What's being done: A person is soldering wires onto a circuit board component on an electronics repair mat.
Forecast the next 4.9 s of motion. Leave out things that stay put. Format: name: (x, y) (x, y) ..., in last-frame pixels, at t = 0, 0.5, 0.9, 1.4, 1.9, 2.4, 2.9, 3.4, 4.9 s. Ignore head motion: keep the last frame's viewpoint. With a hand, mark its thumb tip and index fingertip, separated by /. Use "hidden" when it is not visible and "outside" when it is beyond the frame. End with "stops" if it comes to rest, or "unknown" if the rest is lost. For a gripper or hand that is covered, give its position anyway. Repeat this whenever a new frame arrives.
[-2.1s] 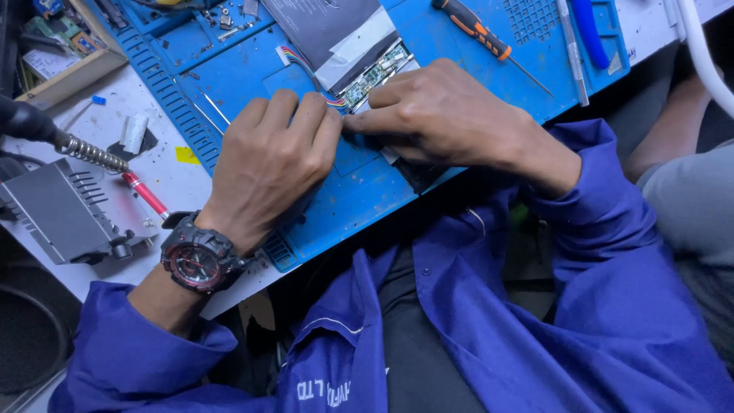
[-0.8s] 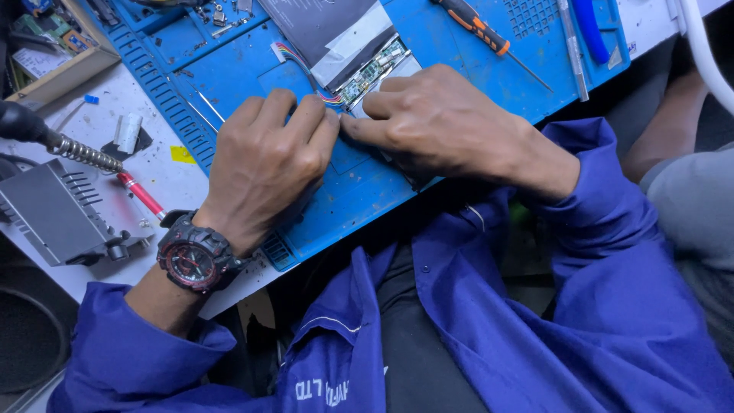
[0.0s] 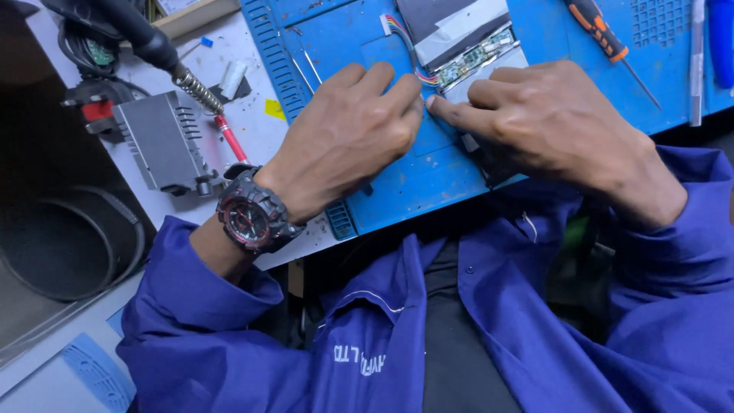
left hand: (405, 99)/(393, 123) (406, 98)/(393, 121) (404, 98)/(393, 120) (409, 102)/(396, 118) (421, 101)/(400, 117) (417, 82)/(402, 119) (410, 96)/(408, 110) (407, 105)/(410, 107) (404, 98)/(397, 118)
right hand: (487, 115)/(439, 100) (482, 110)/(452, 100) (476, 124)/(438, 102) (469, 132)/(434, 104) (477, 126)/(439, 105) (474, 121)/(443, 106) (475, 123)/(448, 110) (468, 119)/(453, 109) (480, 120)/(435, 106)

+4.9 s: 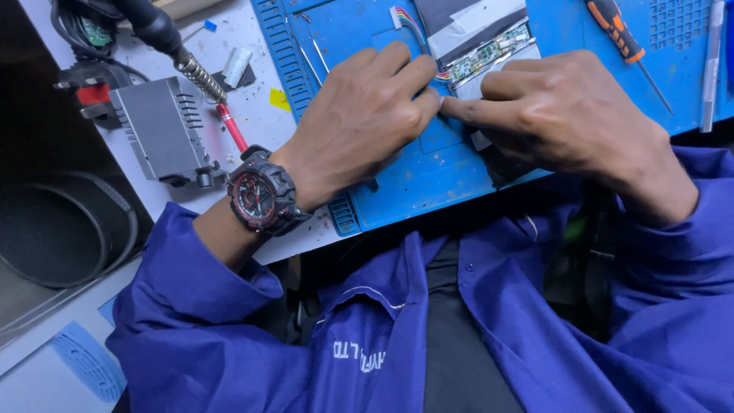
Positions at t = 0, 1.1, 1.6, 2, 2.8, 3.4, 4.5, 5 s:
left hand: (417, 94)/(409, 114) (438, 88)/(420, 93) (417, 100)/(418, 95) (441, 95)/(434, 97) (452, 97)/(455, 91) (453, 95)/(458, 90) (437, 94)/(433, 90) (438, 96)/(434, 89)
right hand: (492, 118)/(447, 103) (452, 107)/(450, 90) (452, 111)/(445, 93) (453, 106)/(454, 89) (458, 95)/(470, 94) (459, 90)/(476, 94) (458, 91)/(456, 83) (451, 98)/(449, 84)

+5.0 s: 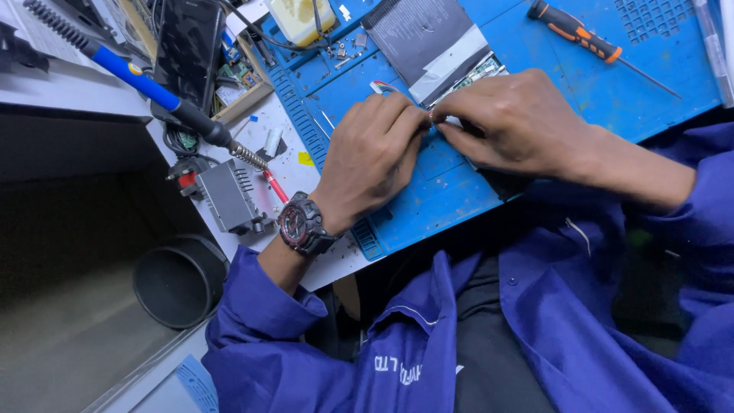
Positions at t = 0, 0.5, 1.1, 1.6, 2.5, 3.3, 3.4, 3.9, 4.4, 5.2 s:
blue and black soldering iron: (178, 107) (178, 107) (178, 107) (178, 107) (178, 107) (178, 107) (178, 107) (178, 107) (178, 107) (146, 86)
left hand: (425, 127)/(421, 123) (406, 130)/(410, 133) (399, 128)/(402, 137) (405, 125)/(398, 141) (402, 134)/(396, 149) (403, 134)/(401, 147) (403, 134)/(403, 145) (412, 119)/(400, 136) (415, 131)/(400, 142) (411, 132)/(403, 142)
right hand: (442, 125)/(438, 114) (458, 138)/(429, 129) (472, 142)/(435, 128) (479, 145)/(442, 124) (484, 141)/(444, 125) (488, 134)/(442, 127) (486, 135)/(440, 126) (483, 134)/(443, 127) (497, 125)/(451, 122) (130, 110)/(159, 76)

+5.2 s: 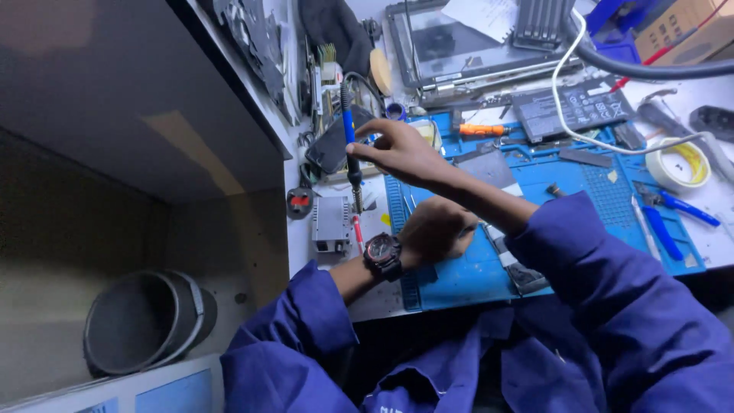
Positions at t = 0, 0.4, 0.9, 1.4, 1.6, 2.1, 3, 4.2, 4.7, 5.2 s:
blue and black soldering iron: (350, 143) (388, 81) (602, 272) (566, 286) (554, 285) (548, 287) (546, 287) (534, 288) (537, 290) (540, 287)
right hand: (345, 149)/(353, 143) (371, 99)/(366, 87) (558, 256)/(573, 235) (543, 262)/(544, 260) (531, 264)/(533, 259) (520, 266)/(524, 265) (519, 265)/(523, 259) (509, 266)/(512, 261) stops

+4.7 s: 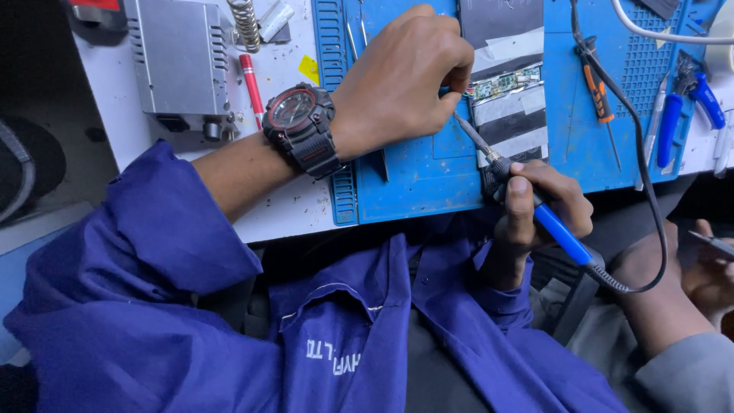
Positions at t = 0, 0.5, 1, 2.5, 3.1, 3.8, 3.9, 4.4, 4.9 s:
blue and black soldering iron: (537, 209) (546, 208) (546, 204) (553, 205) (593, 189) (580, 183) (579, 184) (597, 171) (631, 170)
left hand: (448, 87)/(447, 95) (447, 86)/(449, 98) (446, 85)/(446, 100) (463, 93)/(456, 95) (456, 88)/(456, 96) (458, 83)/(455, 93) (459, 83)/(456, 95) (456, 83)/(456, 93) (470, 109)/(469, 104)
right hand: (522, 181)/(522, 168) (529, 177)/(527, 168) (533, 172)/(529, 165) (537, 174)/(532, 163) (565, 172)/(573, 158) (555, 167)/(560, 155) (553, 165)/(558, 154) (558, 151)/(567, 141) (613, 155)/(601, 147)

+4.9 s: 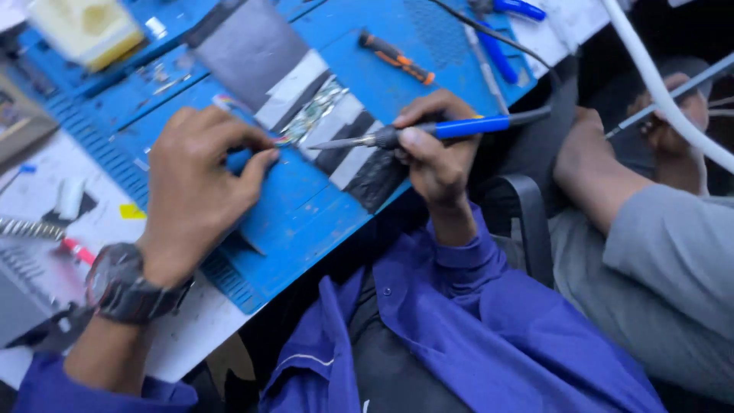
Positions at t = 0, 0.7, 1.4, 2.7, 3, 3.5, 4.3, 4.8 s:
blue and black soldering iron: (434, 132) (456, 119) (458, 120) (457, 121) (455, 123) (456, 123) (456, 124) (447, 125)
left hand: (274, 152)/(270, 150) (236, 162)/(283, 137) (238, 168)/(282, 140) (240, 164)/(283, 140) (241, 165)/(285, 139) (241, 167)/(285, 138) (234, 168)/(281, 140) (235, 165)/(274, 135)
right hand: (405, 131)/(403, 123) (434, 108)/(428, 104) (438, 109)/(429, 105) (436, 114)/(428, 106) (433, 113)/(425, 108) (434, 114)/(426, 106) (435, 114)/(426, 107) (427, 114)/(420, 108)

